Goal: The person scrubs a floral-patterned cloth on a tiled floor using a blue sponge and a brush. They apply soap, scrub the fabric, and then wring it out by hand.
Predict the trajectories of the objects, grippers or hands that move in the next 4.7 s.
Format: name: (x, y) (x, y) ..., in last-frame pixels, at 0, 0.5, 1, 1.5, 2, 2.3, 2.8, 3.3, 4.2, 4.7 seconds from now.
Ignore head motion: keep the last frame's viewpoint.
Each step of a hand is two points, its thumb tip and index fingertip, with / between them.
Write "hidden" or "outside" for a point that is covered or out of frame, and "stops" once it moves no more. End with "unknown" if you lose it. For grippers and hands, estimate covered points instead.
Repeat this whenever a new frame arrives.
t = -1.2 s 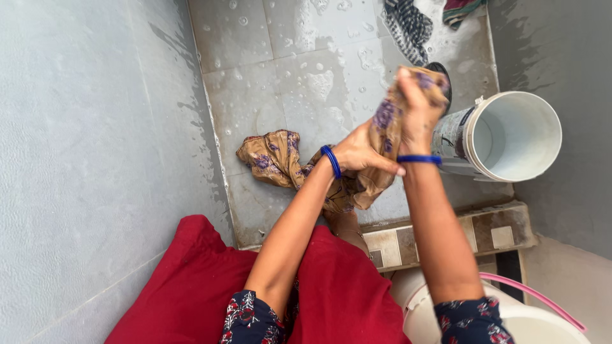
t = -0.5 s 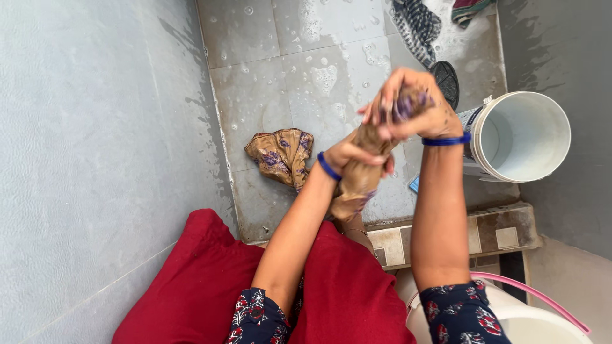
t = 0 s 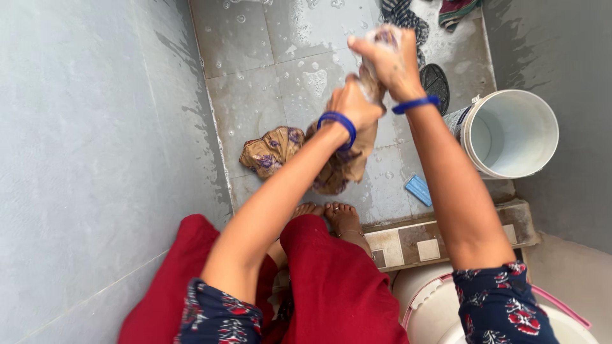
tan cloth with purple flowers: (346, 158) (309, 103) (366, 41) (359, 55) (336, 87) (342, 97) (319, 74) (303, 80) (282, 100) (323, 118)
left hand: (380, 109)/(355, 83) (353, 52)/(328, 25) outside/(345, 0) (395, 26)/(386, 20) (348, 75)/(353, 61) (353, 88)/(360, 74) (336, 91)/(332, 62) (314, 62)/(313, 59) (259, 80)/(255, 81) (285, 110)/(285, 103)

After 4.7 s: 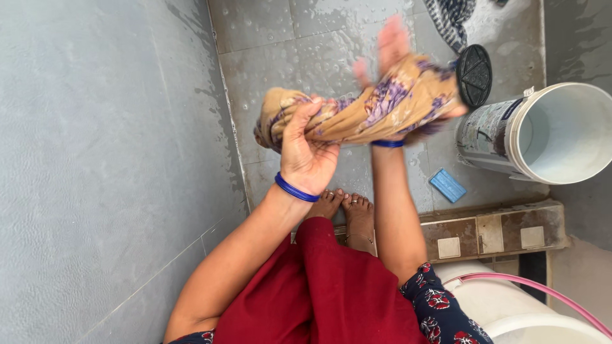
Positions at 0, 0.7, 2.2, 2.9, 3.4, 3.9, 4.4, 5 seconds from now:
tan cloth with purple flowers: (359, 113) (401, 84) (349, 115) (339, 153) (363, 127) (344, 131) (346, 134) (350, 128)
left hand: (317, 103)/(317, 94) (401, 168)/(405, 142) (341, 119)/(349, 126) (313, 114)/(366, 122) (369, 162)/(351, 130) (353, 144)/(335, 111) (327, 138)/(353, 146) (356, 156)/(337, 123)
right hand: (443, 84)/(404, 35) (375, 103)/(360, 88) (331, 146)/(345, 133) (383, 127)/(337, 121) (362, 79)/(370, 73) (355, 92)/(371, 84) (399, 90)/(334, 68) (341, 97)/(341, 95)

